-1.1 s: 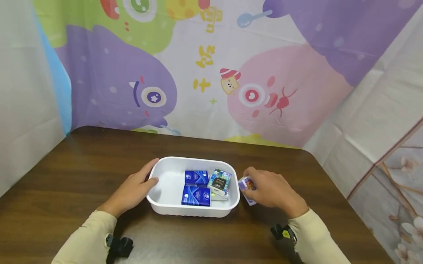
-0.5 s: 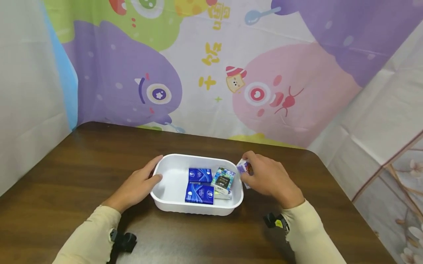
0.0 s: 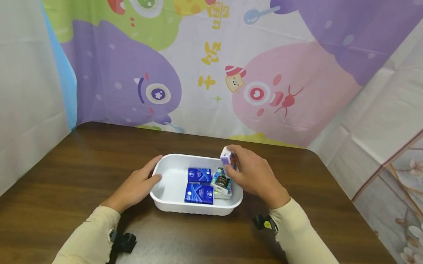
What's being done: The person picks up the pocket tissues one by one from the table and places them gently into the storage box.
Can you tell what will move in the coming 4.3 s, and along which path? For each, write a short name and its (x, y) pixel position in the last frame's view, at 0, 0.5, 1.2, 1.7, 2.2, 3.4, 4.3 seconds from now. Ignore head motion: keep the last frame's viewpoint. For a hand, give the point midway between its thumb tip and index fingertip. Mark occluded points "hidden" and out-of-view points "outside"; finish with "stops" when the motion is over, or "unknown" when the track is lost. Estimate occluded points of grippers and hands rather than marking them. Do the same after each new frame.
purple and white cartoon tissue pack: (229, 158) (214, 159) (207, 165) (205, 166) (205, 168) (200, 174) (200, 173)
right hand: (223, 156) (211, 159) (205, 161) (203, 163) (202, 165) (204, 175) (206, 173)

